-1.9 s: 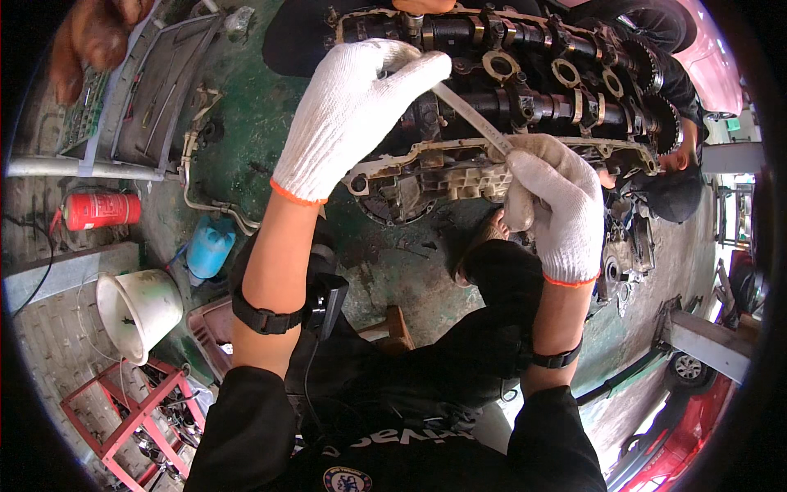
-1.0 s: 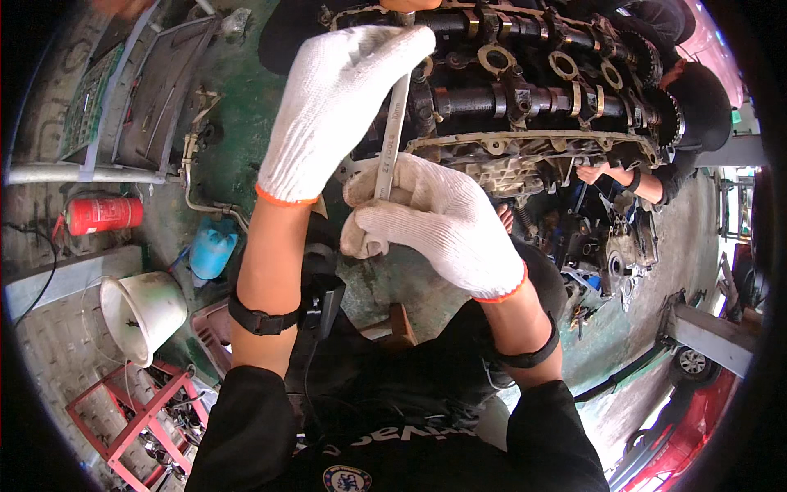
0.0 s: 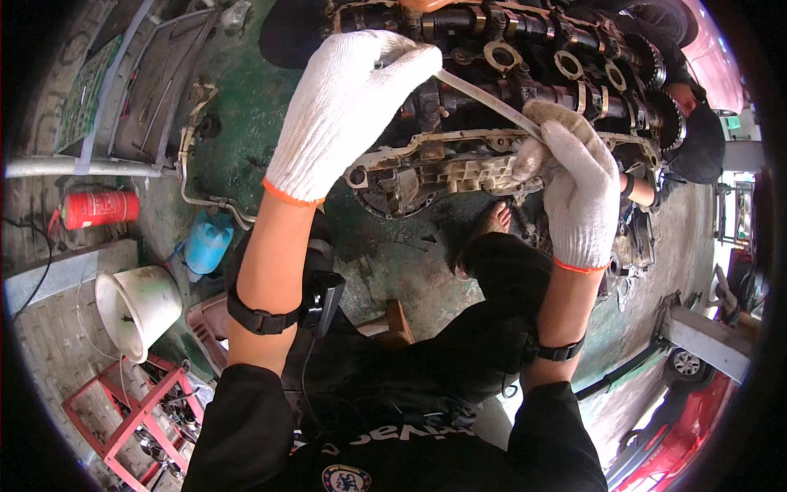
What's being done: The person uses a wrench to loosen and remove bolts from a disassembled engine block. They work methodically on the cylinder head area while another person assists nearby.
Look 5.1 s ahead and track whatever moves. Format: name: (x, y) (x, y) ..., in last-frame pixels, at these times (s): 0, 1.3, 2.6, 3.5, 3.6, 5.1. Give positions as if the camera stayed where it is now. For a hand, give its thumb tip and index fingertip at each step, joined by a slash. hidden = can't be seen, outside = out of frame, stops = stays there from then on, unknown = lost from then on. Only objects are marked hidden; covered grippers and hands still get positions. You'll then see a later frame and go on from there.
silver combination wrench: (498, 106) (471, 118) (476, 108) (409, 137) (410, 137) (416, 141)
right hand: (553, 123)/(532, 108) (511, 135)/(482, 125) (527, 140)/(492, 122) (390, 203)/(369, 179) (393, 207)/(371, 181) (403, 200)/(381, 185)

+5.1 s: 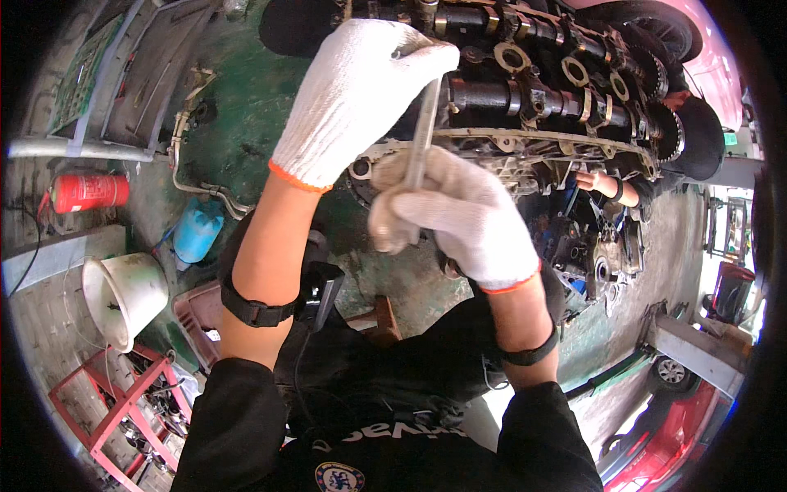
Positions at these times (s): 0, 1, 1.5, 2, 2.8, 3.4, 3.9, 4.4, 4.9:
silver combination wrench: (423, 135) (496, 107) (428, 132) (431, 126) (491, 115) (405, 133) (475, 112) (475, 117) (411, 133)
right hand: (408, 194)/(385, 177) (558, 132)/(521, 111) (413, 188)/(391, 173) (411, 185)/(389, 174) (533, 134)/(502, 122) (362, 203)/(350, 187) (514, 152)/(491, 132) (512, 156)/(487, 146) (381, 197)/(369, 171)

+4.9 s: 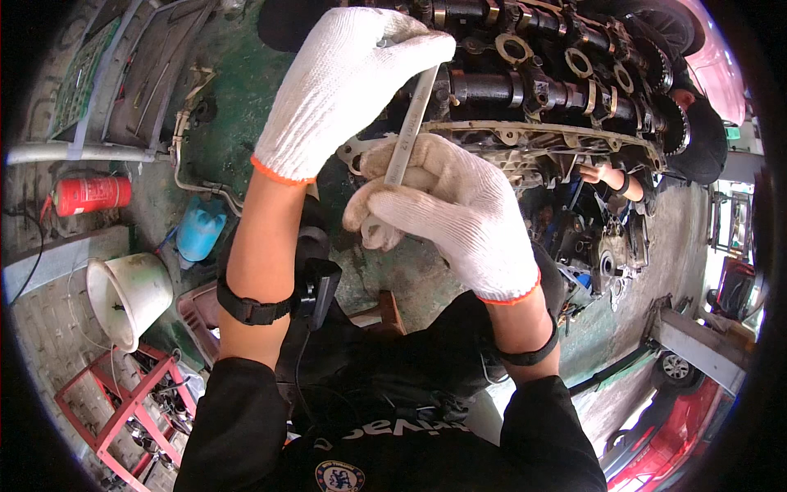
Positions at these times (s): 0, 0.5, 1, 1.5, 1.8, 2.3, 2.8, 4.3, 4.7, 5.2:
silver combination wrench: (411, 127) (483, 97) (462, 118) (410, 132) (440, 123) (491, 105) (413, 124) (512, 93) (474, 110) (404, 132)
right hand: (380, 193)/(367, 167) (520, 142)/(503, 123) (484, 163)/(463, 160) (384, 199)/(369, 164) (436, 200)/(417, 168) (537, 136)/(510, 119) (385, 176)/(370, 161) (579, 123)/(554, 106) (506, 159)/(484, 147) (375, 195)/(352, 165)

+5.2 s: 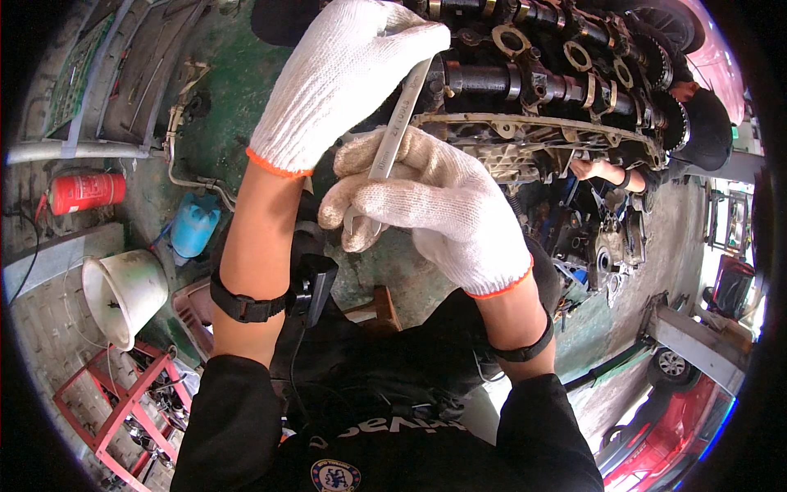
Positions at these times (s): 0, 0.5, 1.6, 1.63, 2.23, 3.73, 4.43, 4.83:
silver combination wrench: (397, 124) (450, 103) (394, 126) (394, 125) (476, 94) (427, 110) (489, 94) (484, 95)
left hand: (444, 38)/(423, 38) (434, 26)/(409, 25) (436, 40)/(424, 33) (437, 40)/(425, 33) (430, 35)/(417, 28) (437, 22)/(413, 12) (452, 20)/(442, 30) (440, 31)/(434, 39)
right hand: (366, 190)/(343, 158) (463, 158)/(434, 144) (364, 199)/(338, 170) (363, 203)/(334, 173) (504, 140)/(483, 126) (412, 178)/(394, 157) (541, 116)/(508, 95) (535, 122)/(504, 96)

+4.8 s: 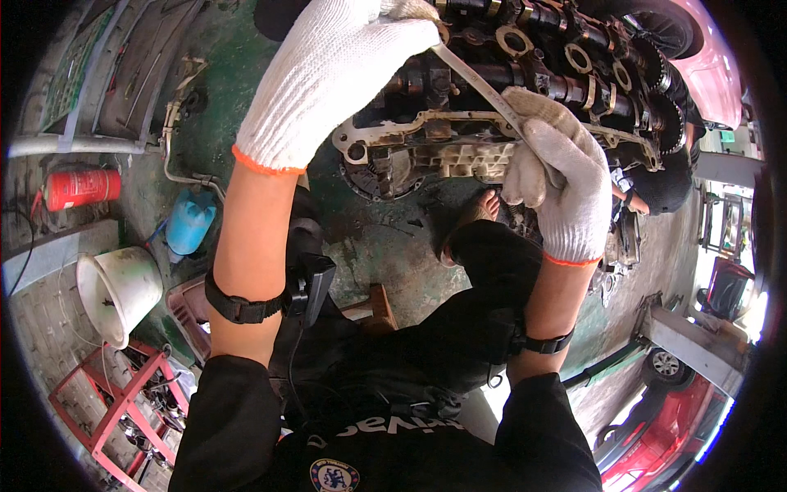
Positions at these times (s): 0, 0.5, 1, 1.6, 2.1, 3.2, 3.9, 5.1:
silver combination wrench: (488, 93) (494, 90) (486, 102) (490, 99) (390, 116) (498, 94) (386, 114) (484, 103)
left hand: (447, 30)/(440, 38) (439, 27)/(428, 42) (427, 39)/(414, 27) (447, 41)/(426, 34) (451, 34)/(432, 26) (462, 35)/(433, 47) (460, 38)/(437, 29) (470, 33)/(438, 40)
right hand: (537, 122)/(506, 96) (537, 119)/(512, 102) (527, 128)/(497, 111) (536, 128)/(505, 112) (341, 170)/(327, 170) (551, 128)/(515, 109) (338, 175)/(320, 158) (514, 148)/(494, 121)

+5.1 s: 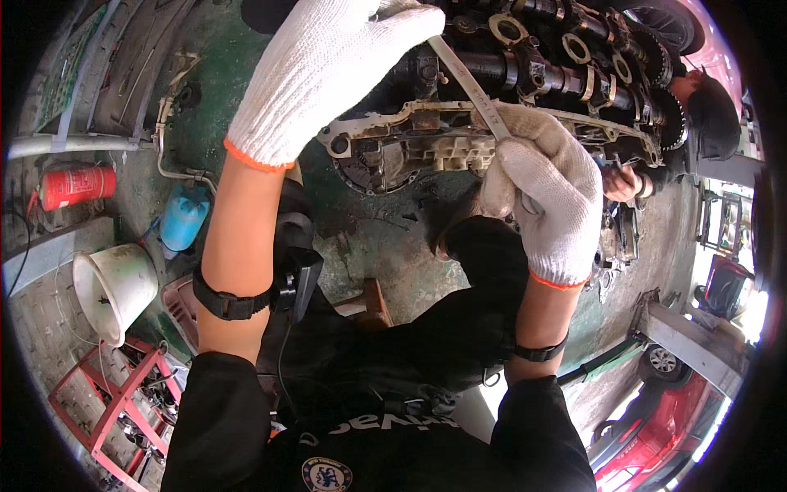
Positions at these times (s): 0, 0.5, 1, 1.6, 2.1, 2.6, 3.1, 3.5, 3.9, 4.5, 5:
silver combination wrench: (475, 92) (404, 102) (418, 94) (473, 89) (381, 116) (456, 83) (486, 87) (383, 109) (403, 99) (458, 95) (372, 115)
left hand: (458, 18)/(426, 27) (445, 22)/(423, 26) (428, 3)/(409, 15) (446, 20)/(415, 27) (449, 19)/(431, 29) (435, 12)/(415, 25) (447, 27)/(417, 38) (426, 27)/(412, 31) (436, 13)/(421, 27) (451, 24)/(424, 31) (452, 23)/(421, 37)
right hand: (507, 140)/(486, 112) (374, 172)/(354, 167) (399, 177)/(376, 163) (512, 129)/(477, 122) (332, 205)/(311, 195) (464, 132)/(441, 133) (532, 116)/(501, 110) (351, 154)/(329, 152) (371, 161)/(354, 161) (465, 149)/(437, 151) (315, 171)/(299, 187)

